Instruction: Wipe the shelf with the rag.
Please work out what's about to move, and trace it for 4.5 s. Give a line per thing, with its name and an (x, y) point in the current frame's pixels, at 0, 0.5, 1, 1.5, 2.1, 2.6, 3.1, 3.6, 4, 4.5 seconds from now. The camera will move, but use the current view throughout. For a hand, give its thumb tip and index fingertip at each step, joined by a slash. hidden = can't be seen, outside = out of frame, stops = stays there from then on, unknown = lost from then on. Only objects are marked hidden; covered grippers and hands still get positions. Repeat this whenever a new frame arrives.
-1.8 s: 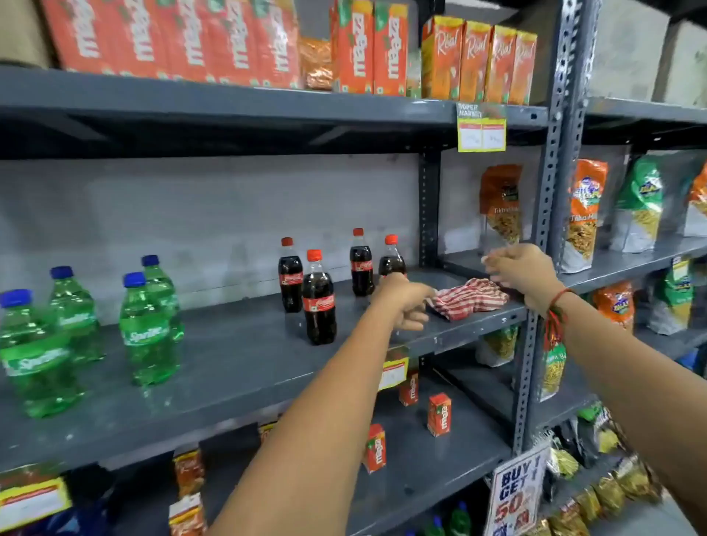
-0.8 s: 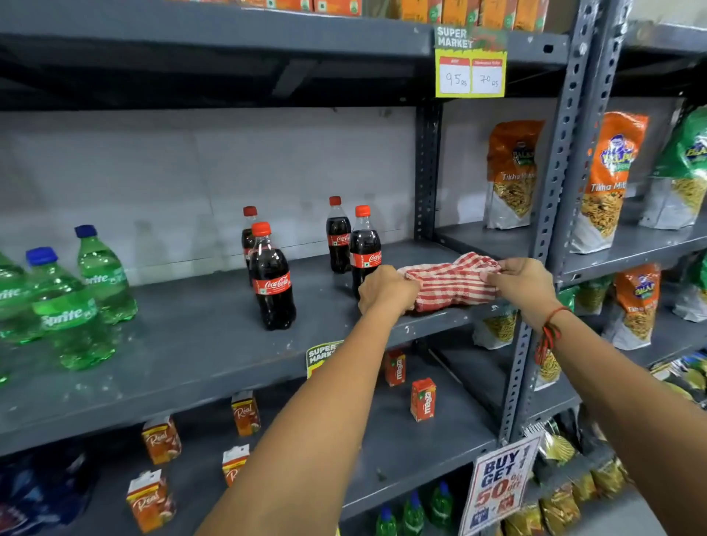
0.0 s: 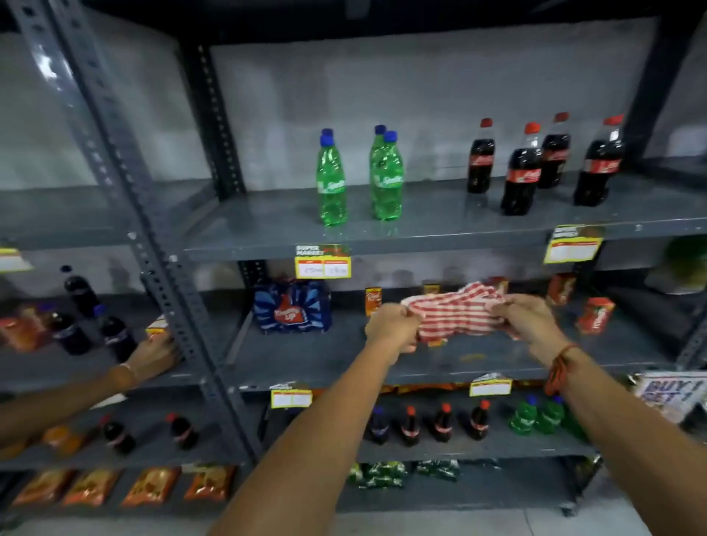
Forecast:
red and white checked rag: (454, 313) (325, 336) (301, 358) (281, 355) (281, 338) (289, 350) (287, 336) (295, 348) (289, 372) (319, 359)
left hand: (421, 311)/(419, 325) (294, 332)/(295, 342) (272, 356)/(273, 363) (261, 354)/(258, 327) (266, 358)/(258, 341) (257, 367)/(255, 342) (263, 351)/(252, 338) (261, 349)/(254, 341) (269, 356)/(260, 342) (271, 358)/(262, 343)
right hand: (488, 310)/(487, 305) (350, 340)/(353, 334) (318, 365)/(326, 359) (296, 353)/(290, 341) (282, 341)/(281, 325) (285, 358)/(270, 349) (295, 335)/(284, 326) (268, 362)/(257, 349) (295, 371)/(285, 369) (308, 371)/(294, 359)

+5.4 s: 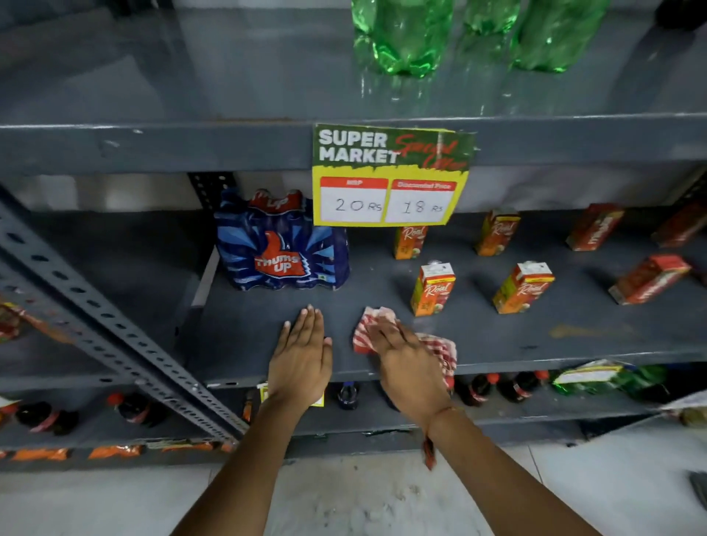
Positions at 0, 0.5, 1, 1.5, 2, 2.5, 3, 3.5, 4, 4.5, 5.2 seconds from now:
red and white checked rag: (398, 343) (407, 338) (478, 344) (486, 341) (538, 335) (622, 340) (570, 328) (666, 332) (643, 326) outside outside
left hand: (324, 338)/(314, 308) (340, 336)/(327, 305) (379, 340)/(360, 310) (408, 342)/(385, 316) (448, 360)/(417, 339) (503, 354)/(481, 325) (543, 357)/(524, 327) (590, 347)/(571, 317) (600, 329)/(579, 300) (602, 327)/(578, 299) (608, 331)/(574, 307)
right hand: (390, 364)/(375, 324) (427, 373)/(397, 330) (482, 378)/(468, 337) (483, 372)/(459, 331) (545, 355)/(525, 321) (645, 354)/(624, 338) (575, 351)/(563, 314) (683, 365)/(663, 323) (656, 354)/(631, 316) outside outside

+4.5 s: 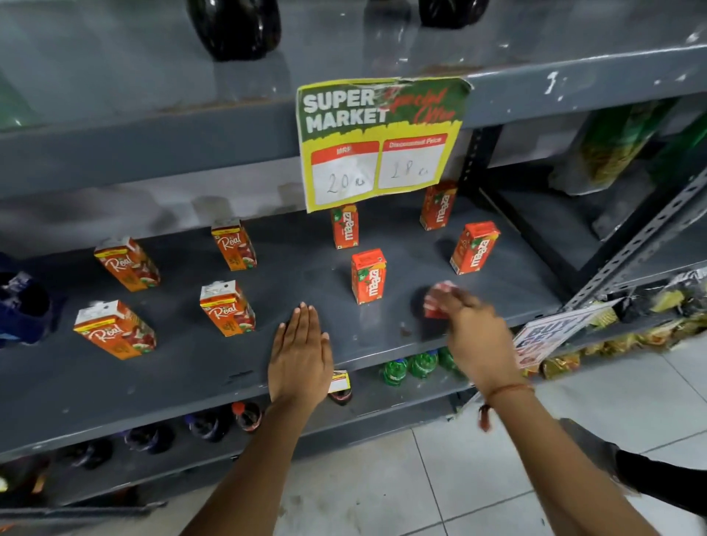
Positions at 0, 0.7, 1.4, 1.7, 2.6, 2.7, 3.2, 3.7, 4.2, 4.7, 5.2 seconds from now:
red and white checked rag: (440, 301) (579, 386) (538, 292) (522, 243) (490, 196) (491, 197) (491, 223) (512, 259) (554, 368) (467, 319) (400, 219)
left hand: (322, 335)/(307, 307) (323, 339)/(306, 315) (393, 357)/(379, 324) (440, 310)/(424, 284) (447, 302)/(428, 278) (447, 302)/(428, 277) (448, 301)/(430, 272) (447, 321)/(429, 295) (431, 349)/(418, 325) (375, 355)/(356, 322) (337, 320)/(317, 291)
right hand: (461, 334)/(433, 296) (572, 349)/(555, 333) (551, 292)/(545, 262) (530, 234)/(516, 212) (458, 204)/(440, 187) (463, 209)/(443, 193) (485, 239)/(473, 216) (517, 285)/(507, 256) (554, 351)/(523, 346) (478, 298)/(450, 288) (388, 217)/(381, 204)

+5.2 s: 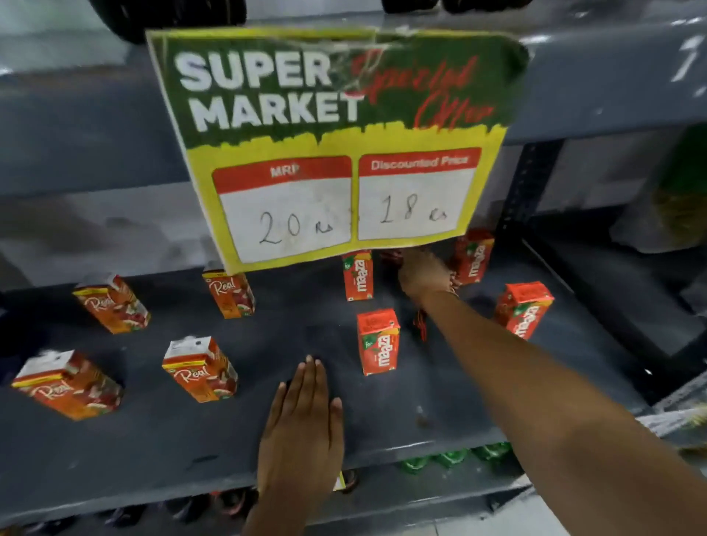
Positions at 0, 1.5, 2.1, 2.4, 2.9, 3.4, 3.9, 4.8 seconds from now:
red and white checked rag: (425, 271) (437, 352) (453, 499) (417, 405) (294, 485) (278, 299) (287, 273) (247, 469)
left hand: (334, 396)/(314, 354) (332, 406)/(314, 359) (322, 436)/(306, 385) (283, 488)/(284, 420) (161, 514)/(186, 455) (180, 431)/(174, 384) (180, 423)/(189, 410) (184, 431)/(175, 384)
right hand: (410, 267)/(404, 252) (467, 365)/(426, 339) (471, 488)/(416, 452) (427, 438)/(414, 403) (317, 475)/(271, 441) (296, 320)/(276, 280) (292, 286)/(287, 260) (283, 489)/(229, 449)

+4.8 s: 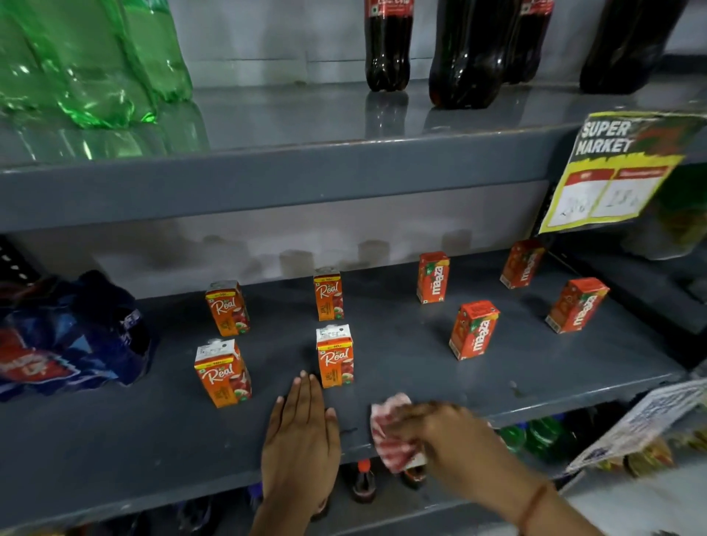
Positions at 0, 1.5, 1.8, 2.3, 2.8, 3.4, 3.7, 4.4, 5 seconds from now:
red and white checked rag: (394, 432) (282, 299) (280, 300) (281, 322) (296, 353) (304, 495) (205, 528) (199, 319) (195, 354)
left hand: (331, 406)/(311, 369) (144, 434)/(131, 394) (130, 440)/(128, 389) (127, 446)/(136, 391) (146, 436)/(130, 396) (134, 444)/(130, 396) (129, 448)/(121, 404) (19, 462)/(19, 414) (12, 464)/(15, 416)
right hand: (429, 445)/(375, 418) (267, 305)/(261, 277) (266, 312)/(256, 290) (263, 341)/(265, 318) (278, 380)/(274, 358) (292, 488)/(255, 470) outside/(143, 487) (163, 323)/(154, 310) (166, 383)/(168, 350)

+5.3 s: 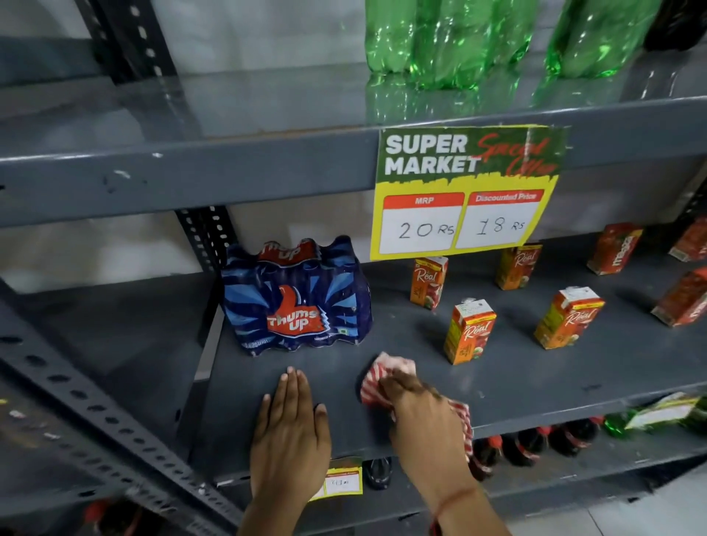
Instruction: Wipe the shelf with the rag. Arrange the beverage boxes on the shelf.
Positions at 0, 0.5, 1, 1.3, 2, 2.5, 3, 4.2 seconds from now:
red and white checked rag: (392, 381) (303, 372) (307, 396) (311, 496) (353, 403) (360, 401) stops
left hand: (317, 402)/(294, 366) (291, 426)/(265, 390) (259, 416)/(254, 387) (270, 436)/(242, 397) (329, 411)/(309, 374) (298, 414)/(277, 385) (300, 422)/(276, 422) (288, 434)/(267, 411)
right hand: (403, 412)/(380, 374) (315, 391)/(285, 367) (293, 432)/(260, 439) (340, 479)/(292, 494) (376, 410)/(355, 368) (438, 253)/(449, 243) (433, 268)/(436, 253) (592, 335)/(565, 304)

